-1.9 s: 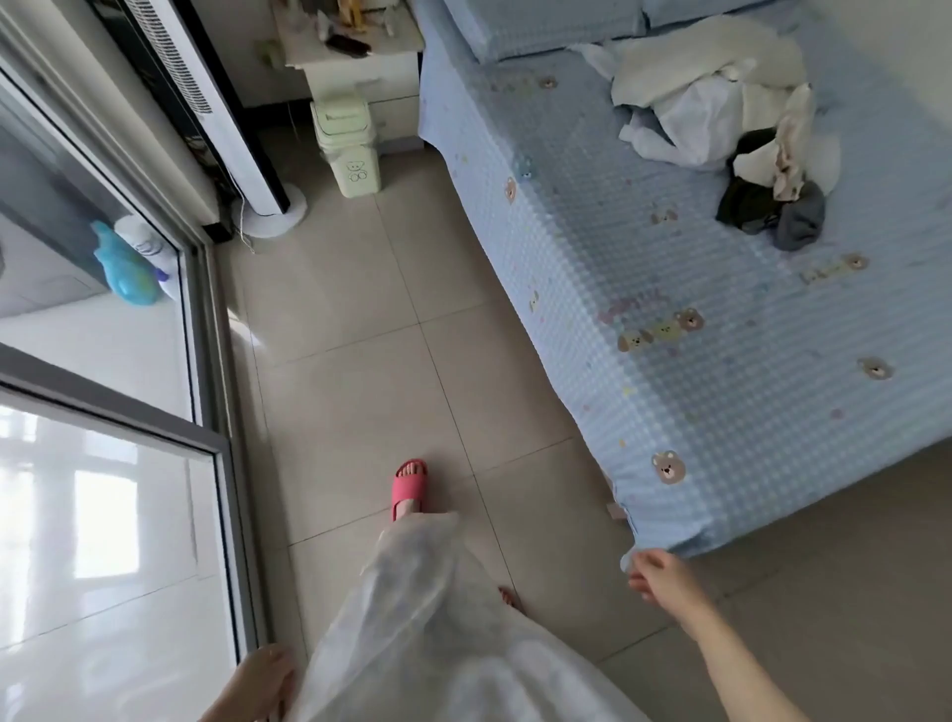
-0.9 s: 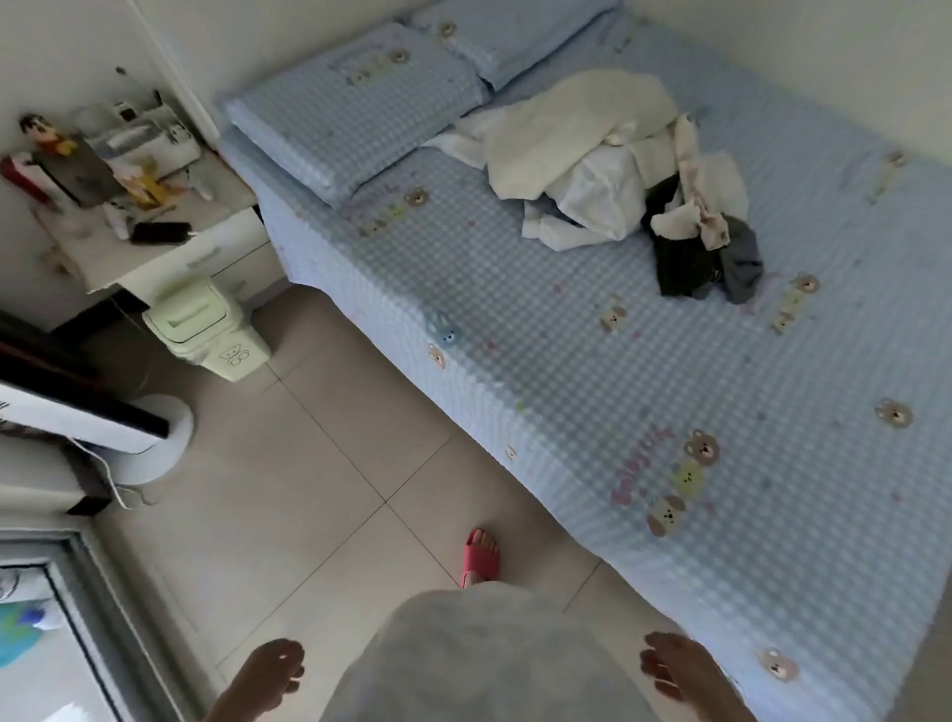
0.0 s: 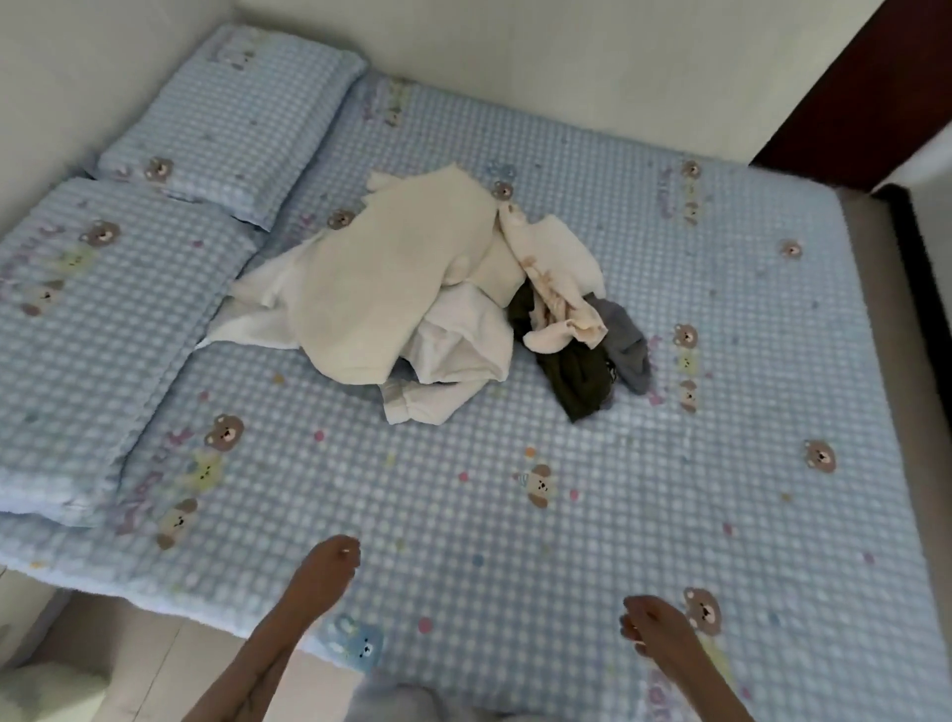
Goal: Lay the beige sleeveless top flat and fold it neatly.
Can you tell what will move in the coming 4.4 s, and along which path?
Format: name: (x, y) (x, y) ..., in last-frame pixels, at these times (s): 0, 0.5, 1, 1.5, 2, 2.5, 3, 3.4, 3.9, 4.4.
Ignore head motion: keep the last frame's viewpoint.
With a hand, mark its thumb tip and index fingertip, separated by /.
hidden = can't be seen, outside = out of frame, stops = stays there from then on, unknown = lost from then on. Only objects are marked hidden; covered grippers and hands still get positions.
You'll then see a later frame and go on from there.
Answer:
beige sleeveless top with gold star: (553, 290) (553, 290) (555, 283) (581, 313) (635, 458) (615, 553) (609, 548) (619, 568) stops
left hand: (354, 558)/(363, 559) (550, 346)/(541, 325) (580, 318)/(584, 316) (526, 345)/(547, 339) (585, 553)/(582, 540) (560, 664)/(561, 649) (541, 610)/(542, 616) (524, 638)/(525, 645) (524, 608)/(519, 611) (561, 483)/(538, 471)
right hand: (627, 607)/(627, 622) (605, 361)/(602, 364) (584, 339)/(610, 309) (661, 361)/(656, 347) (713, 603)/(701, 568) (692, 681)/(690, 673) (672, 657)/(678, 663) (737, 711)/(731, 713) (737, 621)/(742, 634) (725, 515)/(737, 510)

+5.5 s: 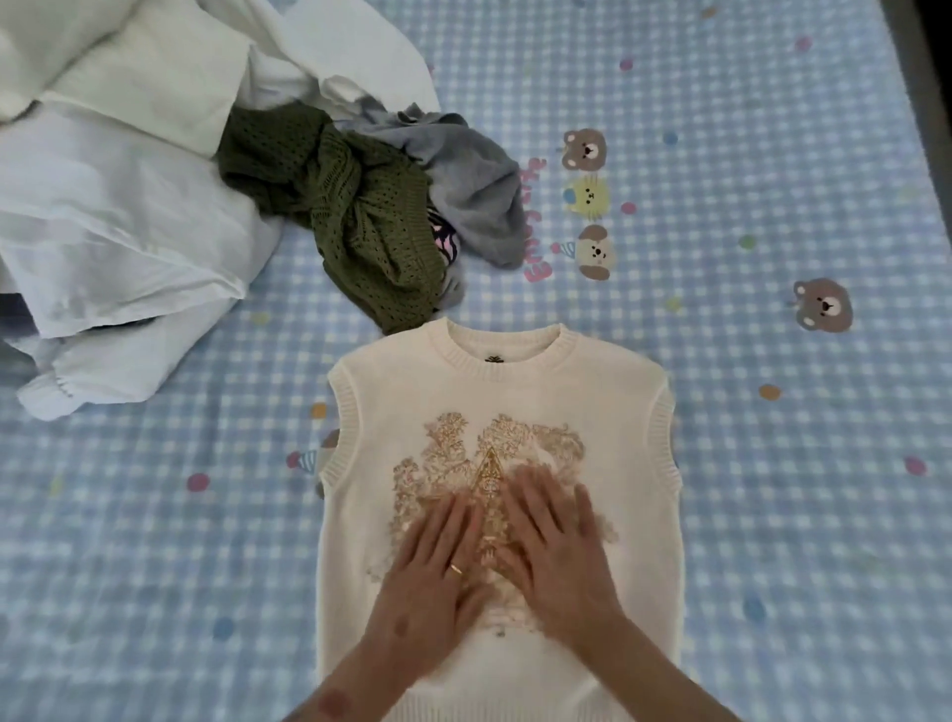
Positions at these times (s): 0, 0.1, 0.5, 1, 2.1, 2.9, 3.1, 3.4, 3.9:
beige sleeveless top with gold star: (500, 536) (498, 553) (489, 618) (485, 658) (485, 470) (486, 442) (484, 452) (570, 510) outside
left hand: (484, 576)/(470, 509) (434, 599)/(423, 537) (447, 721)/(448, 632) outside/(381, 712) (367, 423)/(373, 431) (364, 446)/(328, 411) (371, 481)/(345, 427) (422, 498)/(419, 446) (700, 622)/(671, 563)
right hand: (503, 540)/(511, 480) (564, 540)/(575, 488) (537, 671)/(542, 601) outside (622, 403)/(621, 418) (640, 422)/(682, 394) (625, 488)/(638, 438) (713, 518)/(705, 462) outside

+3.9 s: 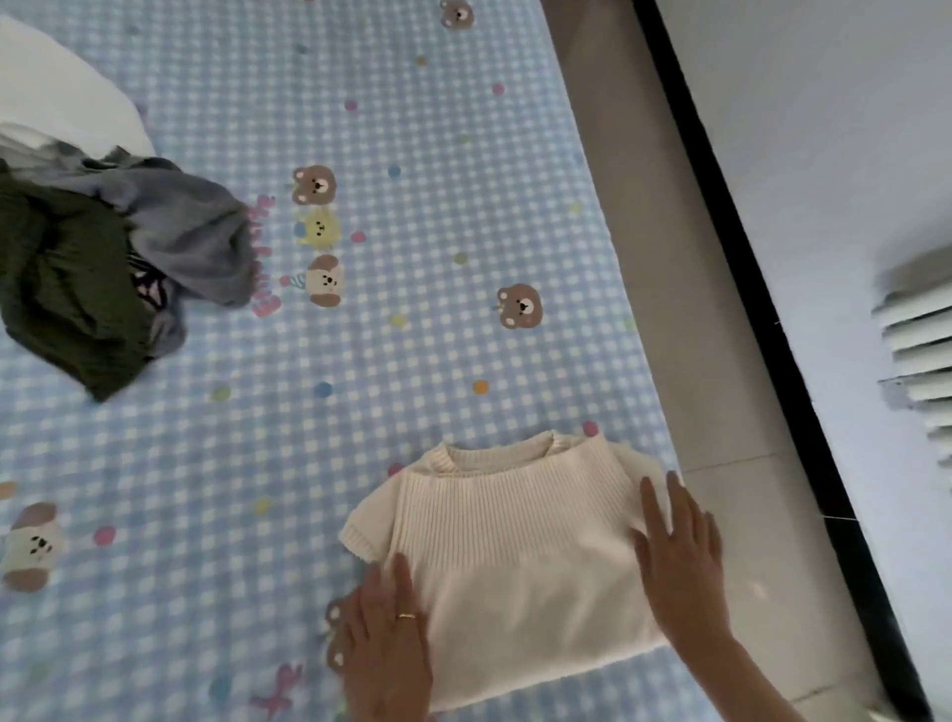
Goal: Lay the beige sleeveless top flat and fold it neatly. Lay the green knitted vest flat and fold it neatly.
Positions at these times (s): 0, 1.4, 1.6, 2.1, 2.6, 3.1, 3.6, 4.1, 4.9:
beige sleeveless top with gold star: (521, 566) (559, 524) stops
green knitted vest: (67, 283) (67, 264) (48, 326) outside outside outside hidden hidden (121, 477)
left hand: (418, 610)/(398, 561) outside (11, 478)/(49, 425) outside outside outside unknown
right hand: (639, 538)/(652, 491) (117, 383)/(93, 356) (85, 503)/(66, 466) (67, 380)/(91, 340) (139, 455)/(99, 410) outside unknown

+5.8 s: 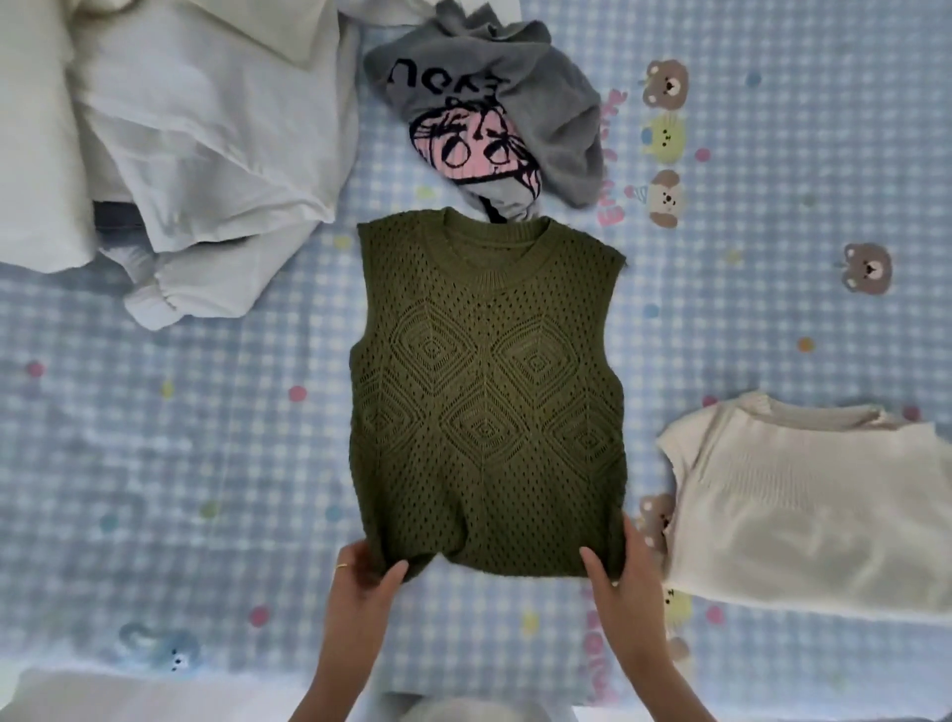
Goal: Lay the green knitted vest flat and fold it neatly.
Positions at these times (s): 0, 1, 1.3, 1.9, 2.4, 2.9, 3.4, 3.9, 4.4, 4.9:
green knitted vest: (488, 399) (489, 422) (484, 442) (482, 458) (482, 458) (483, 400) (481, 503) (485, 540) (486, 549) (513, 553)
left hand: (402, 571)/(381, 550) (320, 604)/(319, 591) (297, 620)/(303, 631) (436, 576)/(416, 524) (408, 458)/(385, 413) (389, 234)/(394, 207) (329, 504)/(362, 476) (334, 677)/(360, 659) (397, 597)/(315, 558) (418, 575)/(400, 517)
right hand: (584, 553)/(619, 517) (638, 573)/(646, 564) (667, 593)/(669, 595) (553, 560)/(561, 509) (543, 439)/(550, 395) (584, 259)/(589, 232) (619, 469)/(600, 452) (634, 663)/(623, 648) (599, 580)/(650, 550) (650, 563)/(651, 527)

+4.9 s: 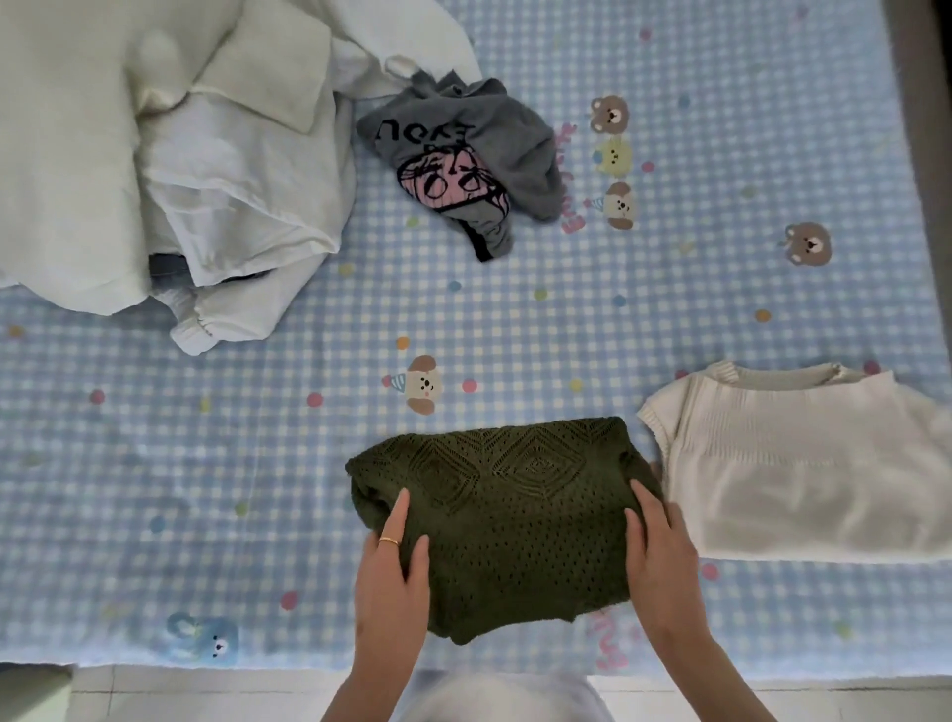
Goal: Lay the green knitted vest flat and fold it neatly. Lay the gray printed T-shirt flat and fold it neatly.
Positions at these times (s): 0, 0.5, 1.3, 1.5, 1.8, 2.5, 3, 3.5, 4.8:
green knitted vest: (513, 524) (813, 406) (778, 475) (766, 458) stops
gray T-shirt with pink cat print: (464, 156) (464, 156) (464, 156) (464, 156) (464, 156) (464, 156) (455, 207) (424, 288) (469, 403)
left hand: (422, 532)/(404, 483) (726, 409)/(729, 354) (704, 494)/(675, 451) (740, 486)/(707, 440) (708, 458)/(682, 418) (406, 304)/(397, 283) (451, 291)/(461, 250) (393, 366)/(414, 366) (359, 482)/(381, 462)
right hand: (631, 510)/(631, 482) outside (941, 500)/outside (848, 480)/(855, 443) (828, 444)/(846, 421) (470, 257)/(475, 230) (467, 332)/(456, 325) (522, 391)/(501, 394) (609, 460)/(614, 458)

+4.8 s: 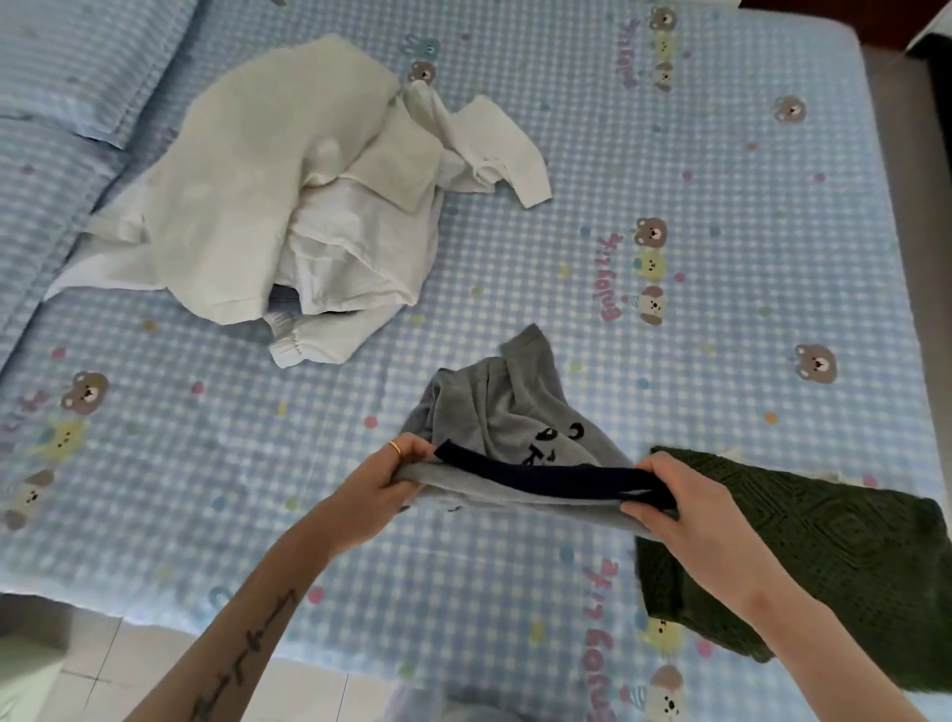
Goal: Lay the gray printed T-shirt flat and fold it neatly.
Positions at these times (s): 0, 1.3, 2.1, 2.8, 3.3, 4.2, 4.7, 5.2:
gray T-shirt with pink cat print: (513, 439) (495, 323) (489, 447) (478, 480) (481, 467) (492, 403) (493, 422) (503, 404)
left hand: (421, 484)/(442, 470) (268, 411)/(313, 390) (290, 616)/(310, 571) (303, 528)/(290, 530) (405, 390)/(402, 362) (423, 290)/(419, 298) unknown
right hand: (623, 500)/(627, 496) (707, 425)/(702, 411) (582, 643)/(570, 599) (622, 632)/(643, 600) (572, 432)/(579, 403) (633, 337)/(640, 326) (653, 347)/(660, 347) (671, 344)/(679, 346)

